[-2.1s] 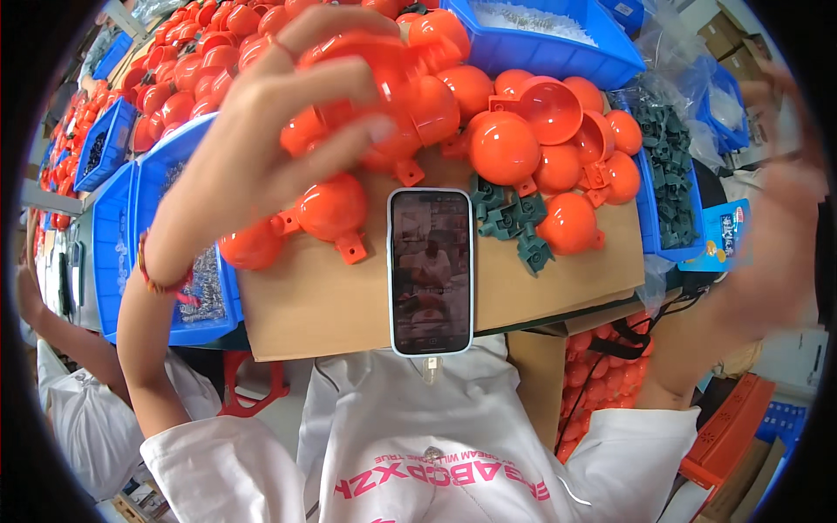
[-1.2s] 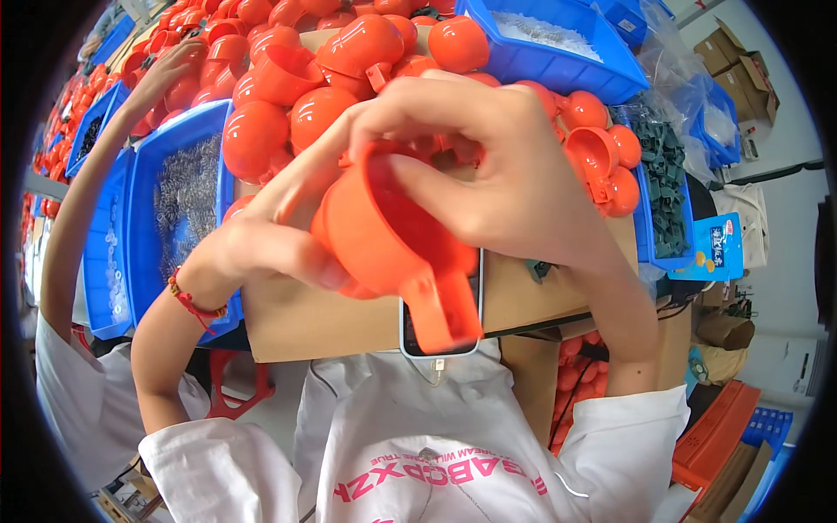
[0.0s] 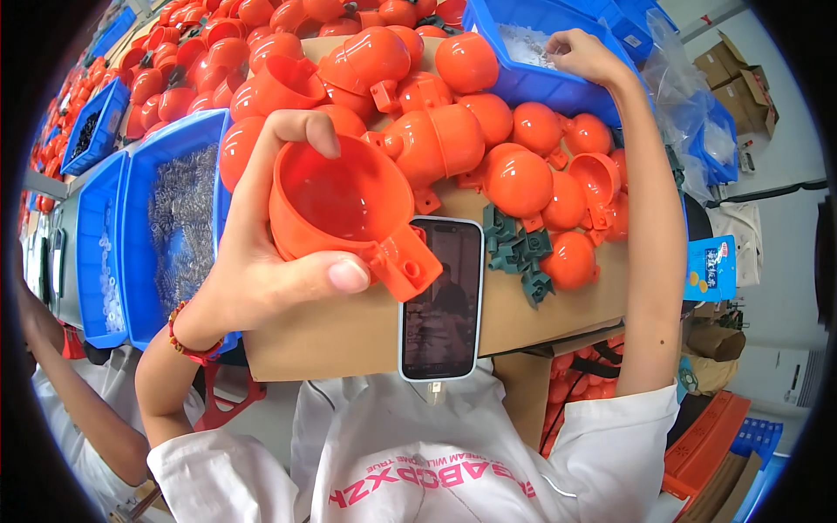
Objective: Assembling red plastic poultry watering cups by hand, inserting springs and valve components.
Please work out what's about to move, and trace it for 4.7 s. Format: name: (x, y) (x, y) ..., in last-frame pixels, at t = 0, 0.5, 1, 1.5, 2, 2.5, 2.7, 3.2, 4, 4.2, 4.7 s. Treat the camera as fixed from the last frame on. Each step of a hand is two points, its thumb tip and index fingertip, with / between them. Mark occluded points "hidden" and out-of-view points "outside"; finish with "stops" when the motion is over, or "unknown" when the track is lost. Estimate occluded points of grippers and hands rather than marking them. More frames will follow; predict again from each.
red plastic watering cup: (288, 239) (285, 250) (289, 253) (293, 256) (293, 259) (298, 260) (299, 287) (306, 293) stops
red plastic watering cup: (343, 196) (343, 203) (347, 207) (351, 210) (353, 217) (362, 219) (372, 279) (354, 323) (387, 286) stops
small white valve pin: hidden hidden hidden hidden hidden hidden hidden hidden (504, 338) (461, 348) (451, 343)
left hand: (368, 289)/(329, 147) (390, 278)/(337, 133) unknown
right hand: (548, 60)/(548, 51) (562, 46)/(571, 45) (576, 55)/(577, 52) (567, 67)/(574, 65) (586, 46)/(586, 41) (609, 41)/(609, 46) (590, 90)/(573, 86) (409, 214)/(409, 200) (494, 342)/(506, 323) (459, 354)/(467, 342) (455, 356)/(460, 347)

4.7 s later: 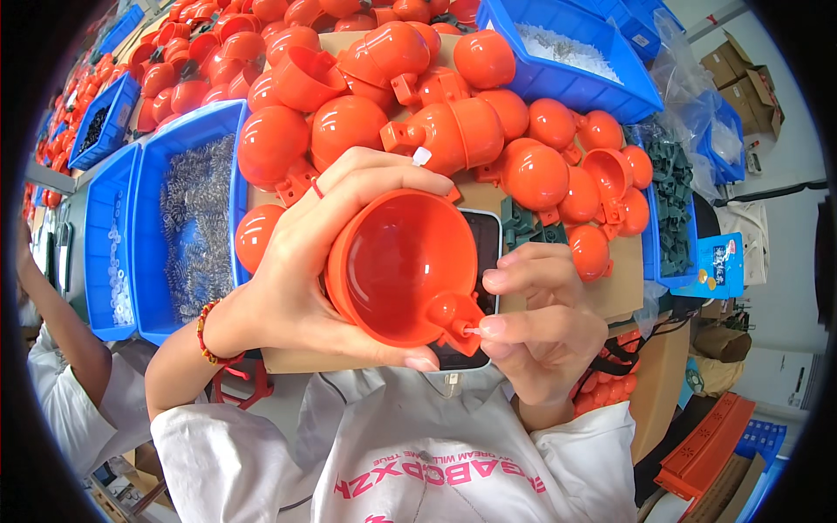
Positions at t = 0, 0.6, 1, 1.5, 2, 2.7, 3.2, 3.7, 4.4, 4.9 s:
red plastic watering cup: (333, 281) (332, 278) (318, 279) (374, 279) (423, 278) (403, 265) (404, 247) (324, 96) (380, 169) (412, 207)
red plastic watering cup: (408, 268) (406, 269) (396, 287) (402, 296) (413, 344) (373, 325) (361, 290) (257, 107) (315, 175) (347, 198)
small white valve pin: (472, 329) (475, 335) (468, 349) (457, 369) (461, 389) (453, 359) (447, 337) (431, 293) (408, 226) (419, 276)
small white valve pin: (421, 157) (419, 155) (388, 164) (427, 194) (509, 264) (461, 272) hidden hidden hidden hidden
left hand: (420, 385)/(432, 189) (419, 384)/(430, 191) (429, 358)/(419, 199) (419, 362)/(439, 227) (426, 367)/(457, 289) (392, 323)/(376, 265) (400, 332)/(371, 227) (331, 176)/(237, 32) (369, 273)/(316, 82) (383, 313)/(392, 153)
right hand: (474, 343)/(482, 331) (481, 347)/(482, 335) (472, 327)/(479, 301) (477, 362)/(489, 321) (521, 283)/(523, 261) (464, 297)/(469, 282) (446, 257)/(444, 236) (606, 59)/(601, 51) (575, 27)/(576, 26) (634, 20)/(630, 21)

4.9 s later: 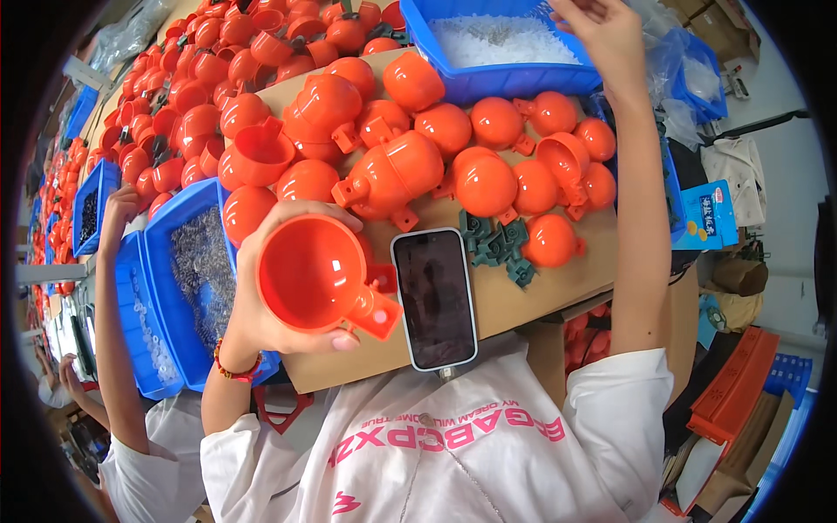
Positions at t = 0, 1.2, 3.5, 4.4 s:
red plastic watering cup: (362, 264) hidden (370, 342) hidden
red plastic watering cup: (313, 272) (349, 320) (326, 317) (369, 323)
small white valve pin: (379, 316) (394, 376) (361, 393) (411, 349)
small metal coil spring: (549, 16) hidden (399, 263) (381, 252)
left hand: (358, 348)/(338, 221) (368, 392)/(389, 289) (324, 409)/(368, 289) (387, 356)/(391, 285)
right hand: outside (396, 256)/(394, 250) (405, 262)/(398, 258) (386, 239)/(404, 248)

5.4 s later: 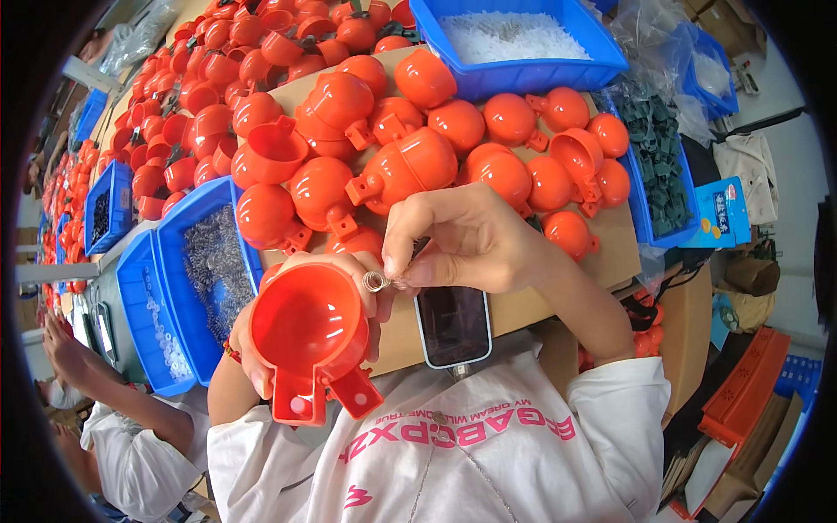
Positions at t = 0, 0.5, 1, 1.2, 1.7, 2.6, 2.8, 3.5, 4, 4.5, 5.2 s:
red plastic watering cup: (337, 366) (394, 346) hidden hidden hidden (336, 366) (380, 366) (337, 380) (391, 391) hidden hidden
red plastic watering cup: (307, 320) (346, 320) (364, 310) (366, 306) (357, 328) (299, 323) (329, 336) (306, 337) (347, 350) (349, 316) (344, 335)
small white valve pin: (298, 405) (387, 387) (416, 351) (419, 342) (412, 372) (293, 413) (372, 413) (288, 416) (371, 427) (391, 380) (360, 410)
small white valve pin: (360, 399) hidden hidden hidden hidden (355, 399) (354, 404) (349, 421) hidden hidden hidden
small metal coil spring: (391, 280) (400, 269) hidden hidden hidden hidden hidden (417, 271) (407, 285) (398, 240) hidden
small metal coil spring: (374, 281) (391, 262) (380, 241) (376, 232) (375, 249) (376, 262) (377, 265) (389, 291) (386, 268) (383, 250) hidden
left hand: (258, 411)/(374, 305) (353, 405)/(388, 292) (389, 362)/(391, 265) (394, 356)/(392, 262) (385, 386)/(386, 285) (239, 409)/(363, 304) (336, 428)/(378, 302) (242, 414)/(376, 336) (335, 432)/(397, 333) (361, 397)/(387, 295) (325, 414)/(390, 320)
right hand: (406, 280)/(394, 272) (391, 231)/(421, 273) (386, 256)/(445, 262) (386, 230)/(424, 241) (381, 227)/(413, 254) (395, 289)/(396, 278) (388, 283)/(396, 262) (419, 291)/(405, 230) (388, 255)/(426, 304) (394, 258)/(400, 253) (434, 283)/(410, 273)

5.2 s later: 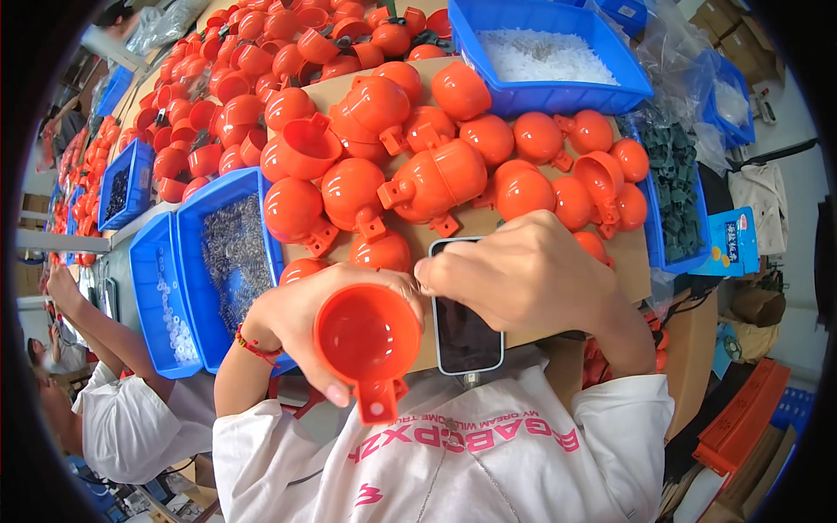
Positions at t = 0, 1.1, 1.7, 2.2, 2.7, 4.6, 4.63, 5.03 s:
red plastic watering cup: hidden hidden (426, 312) (395, 303) (369, 242) (342, 299) (340, 300) (346, 308)
red plastic watering cup: (368, 333) (369, 268) (370, 309) (336, 325) (315, 251) (386, 272) (386, 273) (393, 289)
small metal coil spring: hidden hidden (433, 362) (402, 383) (366, 289) (456, 308) (454, 308) (456, 330)
small metal coil spring: hidden (351, 193) (404, 228) (408, 241) (412, 254) hidden hidden hidden
dark green valve connector: hidden hidden hidden hidden hidden (565, 260) (561, 262) (542, 293)
left hand: (341, 409)/(413, 322) (411, 336)/(382, 214) (388, 400)/(400, 258) (373, 411)/(344, 258) (349, 331)/(281, 162) (410, 343)/(378, 233) (411, 344)/(380, 240) (420, 348)/(389, 254)
right hand: (459, 290)/(439, 278) (438, 268)/(475, 244) (431, 227)/(418, 208) (463, 305)/(439, 295) (507, 25)/(503, 26) (533, 299)/(565, 245) (537, 304)/(566, 243) (499, 328)/(535, 259)

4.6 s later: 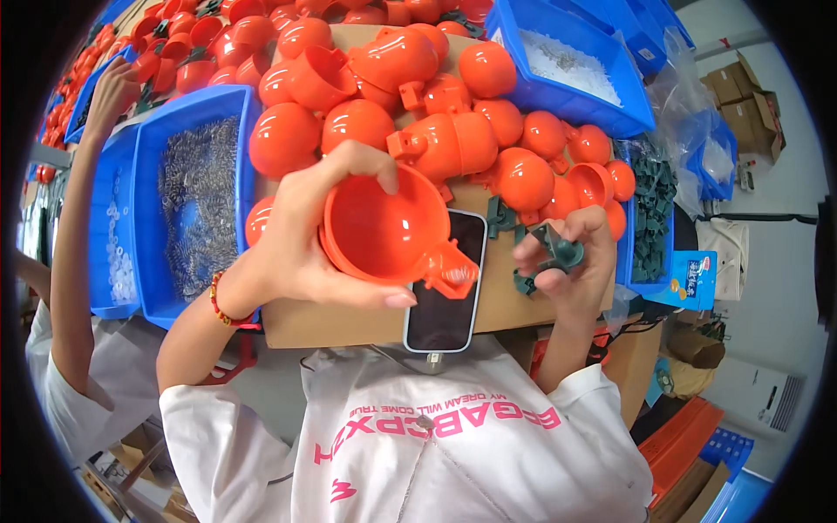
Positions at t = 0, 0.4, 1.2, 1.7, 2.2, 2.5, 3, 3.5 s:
red plastic watering cup: (328, 246) (336, 255) (495, 267) (459, 253) (411, 204) (403, 197) (456, 224) (457, 220)
red plastic watering cup: (387, 225) (396, 241) (542, 262) (512, 236) (467, 169) (457, 162) (464, 160) (440, 143)
small metal coil spring: (455, 275) (459, 297) (582, 299) hidden hidden hidden hidden hidden
dark green valve connector: (558, 250) (540, 275) (597, 298) (570, 257) (545, 217) (530, 220) (529, 207) (512, 155)
left hand: (398, 309)/(389, 187) (412, 314)/(402, 201) (541, 305)/(560, 222) (523, 278)/(520, 200) (495, 235)/(451, 138) (488, 217)/(435, 134) (485, 232)/(439, 120) (474, 222)/(415, 112)
right hand: (532, 286)/(562, 234) (493, 303)/(537, 241) (554, 317)/(594, 263) (538, 274)/(572, 227) (501, 234)/(520, 163) (488, 221)/(505, 173) (593, 267)/(625, 216) (512, 297)/(524, 270)

